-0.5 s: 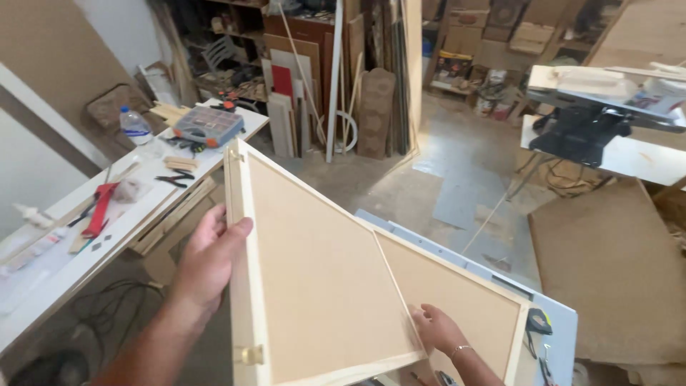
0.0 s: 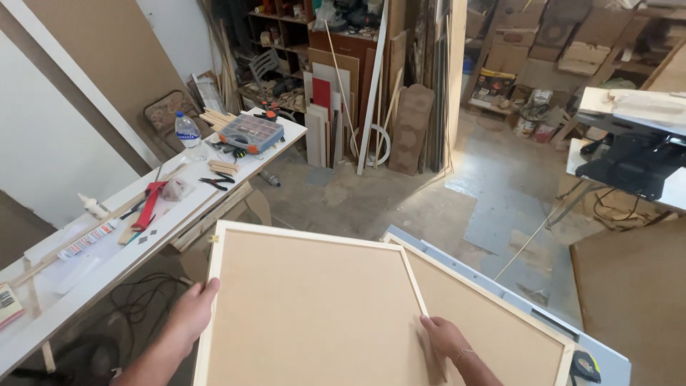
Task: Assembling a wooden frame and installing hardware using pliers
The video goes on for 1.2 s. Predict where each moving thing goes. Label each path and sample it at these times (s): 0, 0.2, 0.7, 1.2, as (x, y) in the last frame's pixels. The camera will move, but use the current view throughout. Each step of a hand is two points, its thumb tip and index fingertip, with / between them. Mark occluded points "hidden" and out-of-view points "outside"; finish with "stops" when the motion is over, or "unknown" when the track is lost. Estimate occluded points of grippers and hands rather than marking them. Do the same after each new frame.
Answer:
wooden framed panel with brass latches: (316, 316) (311, 317) (311, 332) (299, 339)
left hand: (216, 280)/(220, 291) (210, 292)/(217, 301) (210, 300)/(217, 314) (190, 319)/(166, 334)
right hand: (424, 315)/(423, 325) (419, 308)/(420, 328) (414, 301)/(415, 315) (410, 309)/(410, 338)

